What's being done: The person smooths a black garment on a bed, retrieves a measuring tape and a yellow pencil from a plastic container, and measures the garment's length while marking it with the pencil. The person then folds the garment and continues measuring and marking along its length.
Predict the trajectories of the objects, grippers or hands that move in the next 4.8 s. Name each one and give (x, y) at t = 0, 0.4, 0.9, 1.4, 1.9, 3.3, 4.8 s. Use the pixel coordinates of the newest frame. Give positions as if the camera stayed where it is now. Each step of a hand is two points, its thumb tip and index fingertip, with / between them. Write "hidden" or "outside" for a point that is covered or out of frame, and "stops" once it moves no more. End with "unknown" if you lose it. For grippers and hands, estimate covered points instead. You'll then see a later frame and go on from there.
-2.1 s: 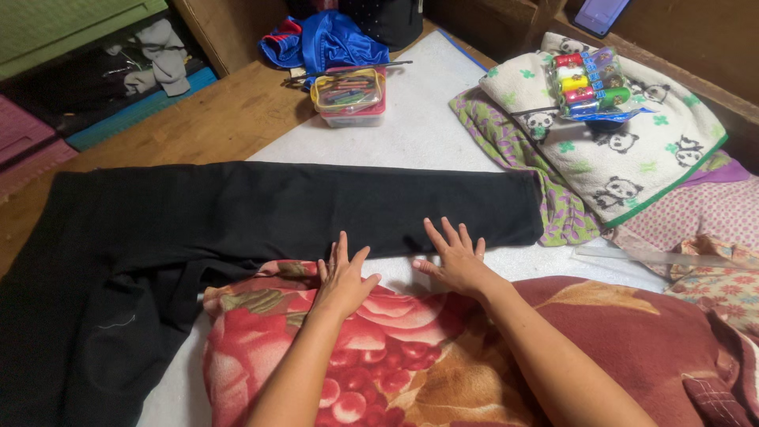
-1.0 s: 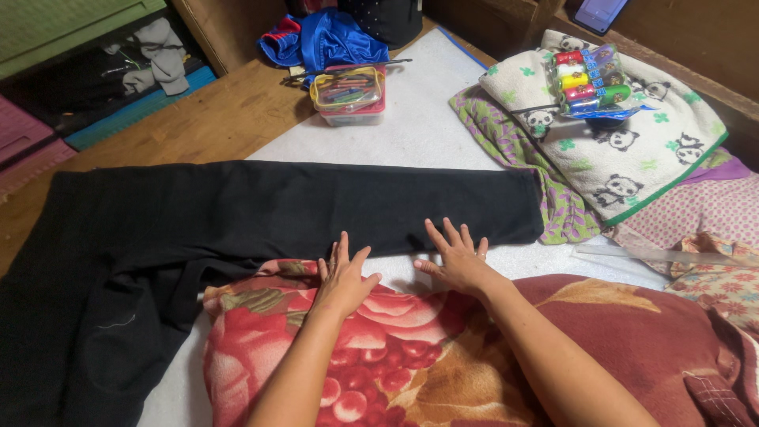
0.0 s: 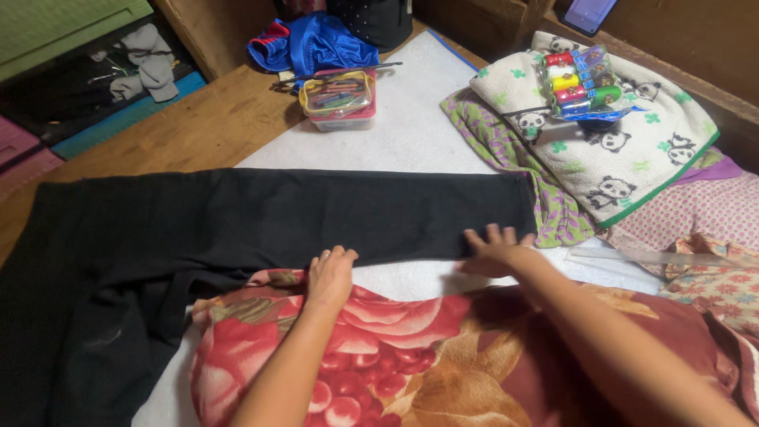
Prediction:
black trousers: (232, 231) (232, 231) (236, 229) (229, 223) (221, 230) (216, 242) (224, 229)
left hand: (346, 262)/(354, 256) (352, 253)/(353, 256) (454, 202)/(443, 178) (456, 209)/(444, 182) (458, 184)/(454, 186) (421, 189)/(416, 188) (488, 186)/(481, 184)
right hand: (456, 268)/(471, 232) (510, 210)/(515, 212) (512, 184)/(518, 180) (506, 187)/(515, 183) (508, 183)/(513, 183) (469, 198)/(479, 175) (522, 259)/(537, 270)

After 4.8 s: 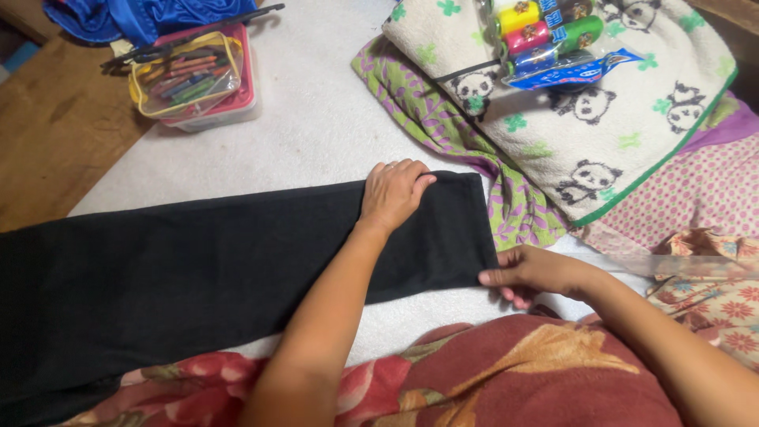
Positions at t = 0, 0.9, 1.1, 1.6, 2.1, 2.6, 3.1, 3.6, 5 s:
black trousers: (89, 299) (93, 296) (92, 298) (89, 305) (89, 305) (89, 305) (89, 305) (89, 305) (72, 318)
left hand: (433, 180)/(424, 175) (452, 207)/(451, 175) (452, 208)/(452, 176) (448, 214)/(445, 181) (286, 217)/(264, 195) (210, 247)/(186, 227) (307, 313)/(317, 304) (302, 317)/(308, 310) (118, 364)/(127, 355)
right hand: (484, 279)/(504, 289) (476, 259)/(491, 257) (474, 266)/(489, 246) (448, 206)/(437, 168) (432, 221)/(437, 178) (434, 224)/(440, 179) (429, 228)/(444, 177) stops

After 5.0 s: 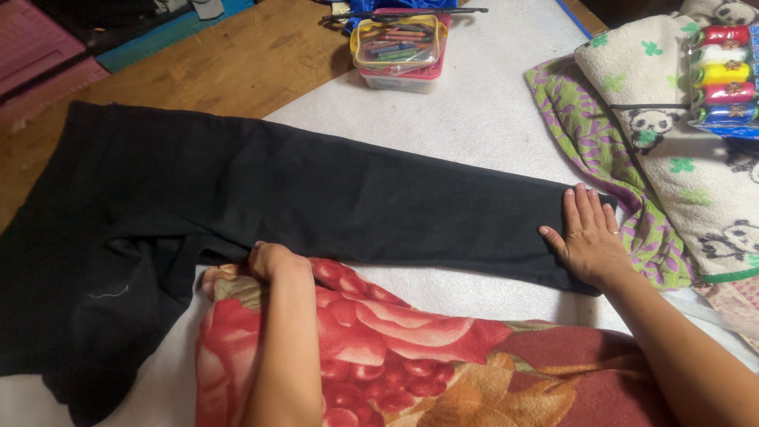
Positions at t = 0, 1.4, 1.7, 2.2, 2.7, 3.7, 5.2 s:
clear pencil pouch with yellow trim: (396, 44) (396, 44) (396, 44) (396, 44) (375, 71) (404, 259) (430, 327)
left hand: (254, 240)/(258, 238) (413, 110)/(412, 96) (463, 173)/(455, 144) (424, 103)/(413, 96) (366, 94)/(362, 76) (401, 260)/(408, 242) (387, 260)/(445, 266)
right hand: (543, 230)/(572, 190) (540, 228)/(570, 189) (541, 226)/(571, 187) (536, 223)/(568, 188) (535, 224)/(566, 188) (464, 286)/(464, 275) (464, 293)/(466, 238)

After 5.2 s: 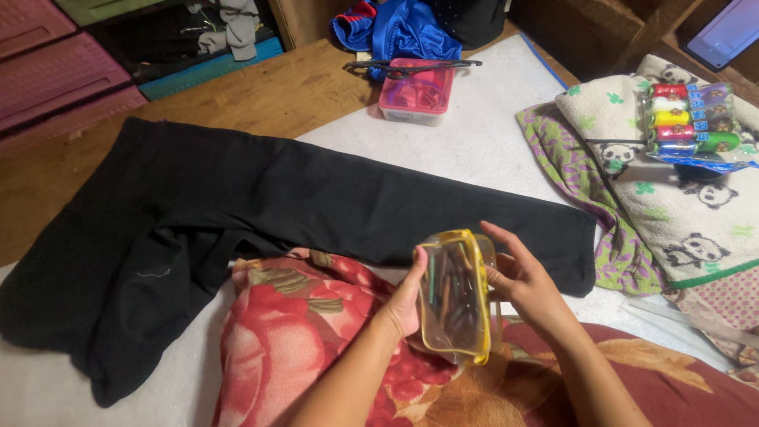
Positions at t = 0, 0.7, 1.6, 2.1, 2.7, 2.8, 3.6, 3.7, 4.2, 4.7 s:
clear pencil pouch with yellow trim: (455, 294) (441, 279) (440, 259) (457, 251) (453, 247) (454, 247) (452, 245) (455, 251) (467, 268) (467, 277)
left hand: (415, 245)/(460, 256) (392, 239)/(432, 251) (395, 240)/(438, 247) (440, 262)/(440, 238) (432, 255)/(437, 240) (431, 255)/(437, 241) (422, 242)/(434, 232) (427, 245)/(437, 232) (438, 254)/(453, 242) (438, 256)/(455, 253)
right hand: (482, 268)/(481, 227) (476, 280)/(457, 265) (447, 282)/(443, 265) (464, 259)/(466, 254) (473, 260)/(466, 248) (467, 268)/(466, 251) (480, 251)/(462, 245) (476, 252)/(465, 243) (477, 248)/(475, 244) (478, 256)/(480, 256)

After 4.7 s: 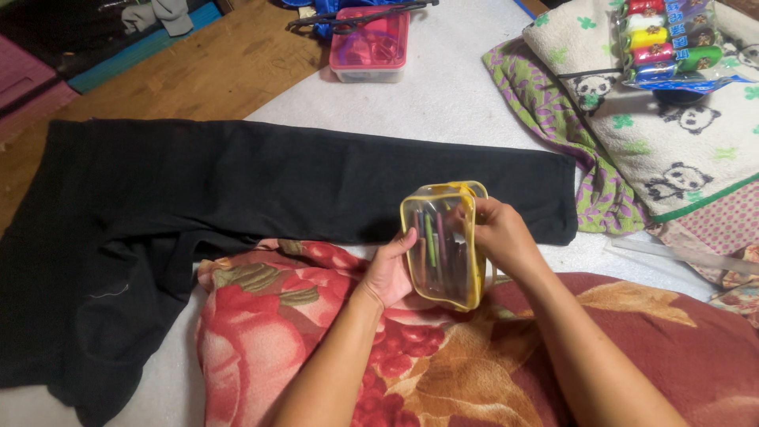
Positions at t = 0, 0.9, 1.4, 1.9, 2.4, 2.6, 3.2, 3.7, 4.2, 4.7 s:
clear pencil pouch with yellow trim: (444, 246) (418, 228) (403, 216) (414, 221) (441, 258) (446, 254) (457, 226) (458, 229) (451, 159) (436, 27)
short yellow pencil: hidden (468, 208) (485, 200) (454, 258) (502, 205) (507, 200) (521, 199) (500, 205) (531, 201) (604, 160)
left hand: (413, 227)/(431, 221) (378, 218)/(405, 207) (370, 213)/(391, 198) (396, 225)/(418, 219) (423, 244)/(436, 229) (415, 221)/(436, 226) (457, 198)/(457, 193) (463, 204)/(462, 192) (404, 117)/(404, 117) (397, 29)/(399, 25)
right hand: (455, 222)/(457, 221) (481, 197)/(463, 202) (467, 216)/(467, 211) (429, 277)/(424, 270) (477, 212)/(468, 206) (478, 206)/(474, 207) (511, 200)/(501, 192) (482, 210)/(474, 196) (533, 195)/(517, 180) (588, 137)/(555, 142)

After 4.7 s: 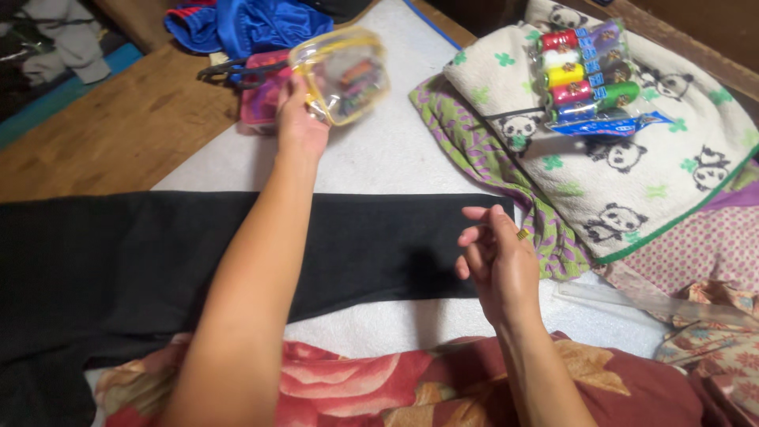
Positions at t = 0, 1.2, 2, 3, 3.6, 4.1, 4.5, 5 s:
clear pencil pouch with yellow trim: (340, 77) (338, 92) (406, 105) (412, 126) stops
plastic box with pink lid: (268, 93) (268, 93) (268, 93) (333, 125) (367, 305) (365, 309) (352, 293) (361, 303)
short yellow pencil: (521, 235) (454, 239) (442, 249) (439, 242) stops
left hand: (299, 81)/(302, 75) (366, 196)/(360, 177) (417, 151)/(416, 129) (315, 153)/(316, 154) (316, 327)/(314, 296) (310, 321)/(309, 321) (317, 311)/(283, 273) (355, 334)/(295, 279)
right hand: (500, 211)/(469, 214) (447, 252)/(467, 217) (424, 256)/(433, 231) (431, 244)/(437, 222) (419, 263)/(420, 254) (423, 267)/(435, 270) (411, 294)/(416, 298) (416, 307)/(433, 300)

